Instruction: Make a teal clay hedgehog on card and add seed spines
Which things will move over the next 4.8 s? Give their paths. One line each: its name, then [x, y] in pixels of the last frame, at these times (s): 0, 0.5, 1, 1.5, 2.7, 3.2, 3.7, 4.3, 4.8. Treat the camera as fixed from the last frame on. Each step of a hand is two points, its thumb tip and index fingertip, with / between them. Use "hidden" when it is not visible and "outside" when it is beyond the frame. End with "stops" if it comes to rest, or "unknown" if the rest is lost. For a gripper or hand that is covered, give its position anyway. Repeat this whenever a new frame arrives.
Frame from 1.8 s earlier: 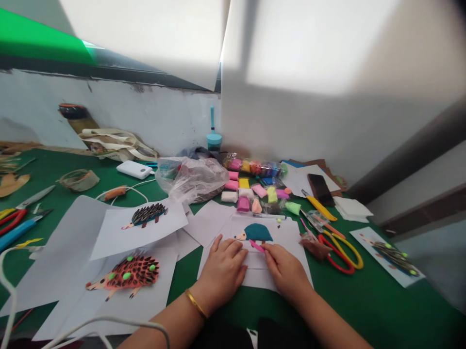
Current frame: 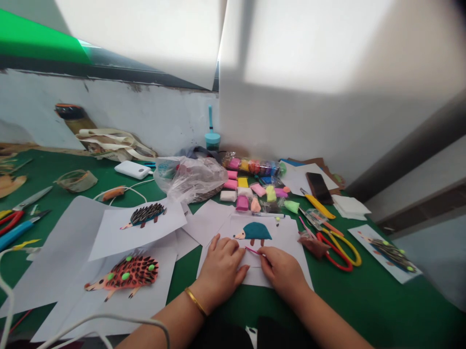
left hand: [246, 266]/[247, 254] [246, 266]/[247, 254] [246, 267]/[247, 255] [246, 266]/[247, 250] [252, 268]/[248, 242] [250, 265]/[249, 253] stops

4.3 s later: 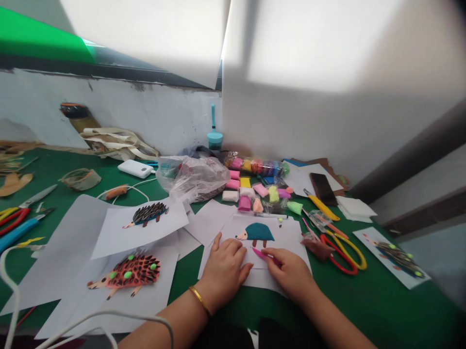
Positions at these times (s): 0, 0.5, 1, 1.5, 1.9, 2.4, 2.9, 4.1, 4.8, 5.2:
left hand: [250, 264]/[248, 255] [250, 264]/[249, 255] [250, 264]/[249, 256] [254, 269]/[252, 246] [253, 267]/[251, 246] [253, 268]/[252, 248] [252, 266]/[251, 245] [254, 266]/[254, 243] [257, 271]/[255, 248] [258, 273]/[256, 248]

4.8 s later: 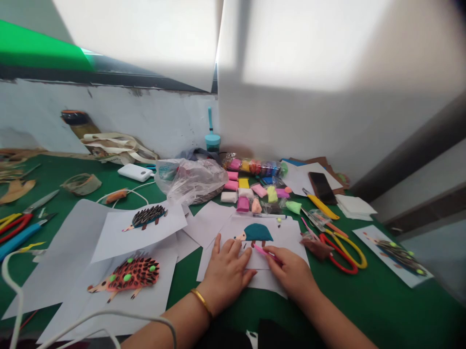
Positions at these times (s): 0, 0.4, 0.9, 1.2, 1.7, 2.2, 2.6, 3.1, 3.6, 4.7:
pink plastic sculpting tool: [263, 253] [264, 252] [264, 250] [275, 241] [270, 243] [269, 242] [269, 242] [269, 243] [269, 243] [264, 246]
left hand: [256, 272]/[253, 249] [257, 274]/[255, 249] [240, 256]/[253, 246] [236, 255]/[247, 243] [240, 255]/[252, 245] [240, 255]/[253, 243] [242, 256]/[255, 243] [239, 254]/[251, 241] [241, 255]/[252, 242] [240, 256]/[246, 240]
right hand: [269, 256]/[262, 249] [269, 256]/[262, 249] [271, 253]/[265, 246] [280, 247]/[274, 239] [277, 249]/[270, 241] [276, 249]/[268, 242] [275, 249]/[268, 242] [275, 249]/[268, 242] [275, 249]/[268, 242] [271, 252]/[263, 245]

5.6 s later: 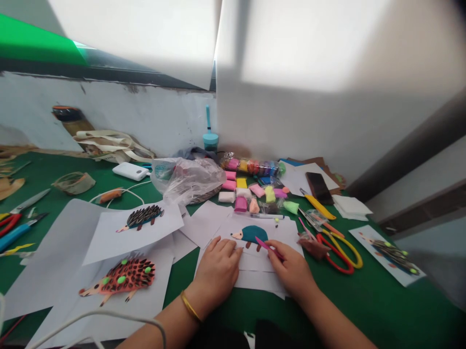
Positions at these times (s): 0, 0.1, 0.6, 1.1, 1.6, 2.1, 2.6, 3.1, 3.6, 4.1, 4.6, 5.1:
pink plastic sculpting tool: [264, 245] [265, 245] [265, 254] [249, 271] [244, 269] [246, 271] [245, 271] [245, 270] [248, 269] [257, 255] stops
right hand: [271, 251]/[264, 244] [271, 251]/[264, 244] [269, 256]/[261, 253] [258, 269]/[247, 255] [253, 268]/[240, 248] [254, 268]/[241, 249] [254, 269]/[241, 248] [254, 268]/[242, 249] [259, 267]/[245, 248] [265, 256]/[258, 255] [263, 258]/[257, 258] [257, 258]/[258, 263]

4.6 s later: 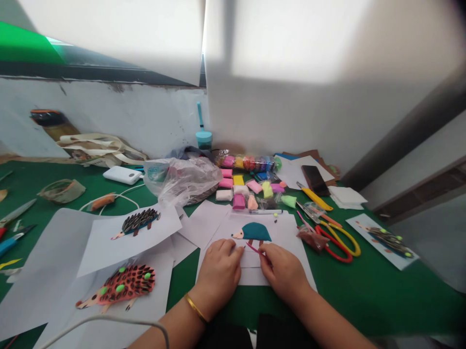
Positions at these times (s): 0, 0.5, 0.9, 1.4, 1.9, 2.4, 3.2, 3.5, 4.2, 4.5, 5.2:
pink plastic sculpting tool: [256, 250] [255, 253] [246, 256] [246, 255] [244, 253] [246, 255] [245, 253] [245, 253] [254, 249] [257, 253] [254, 254]
left hand: [236, 260]/[246, 250] [237, 259]/[245, 251] [235, 260]/[242, 256] [234, 256]/[239, 255] [232, 254]/[237, 256] [232, 255]/[237, 257] [233, 255]/[237, 259] [233, 255]/[237, 258] [236, 259]/[244, 252] stops
right hand: [264, 254]/[258, 254] [258, 255]/[259, 259] [253, 261]/[243, 248] [253, 261]/[245, 248] [250, 259]/[241, 247] [251, 259]/[242, 248] [250, 257]/[241, 247] [250, 257]/[241, 247] [262, 253]/[259, 253] [265, 258]/[258, 255] [261, 260]/[251, 252]

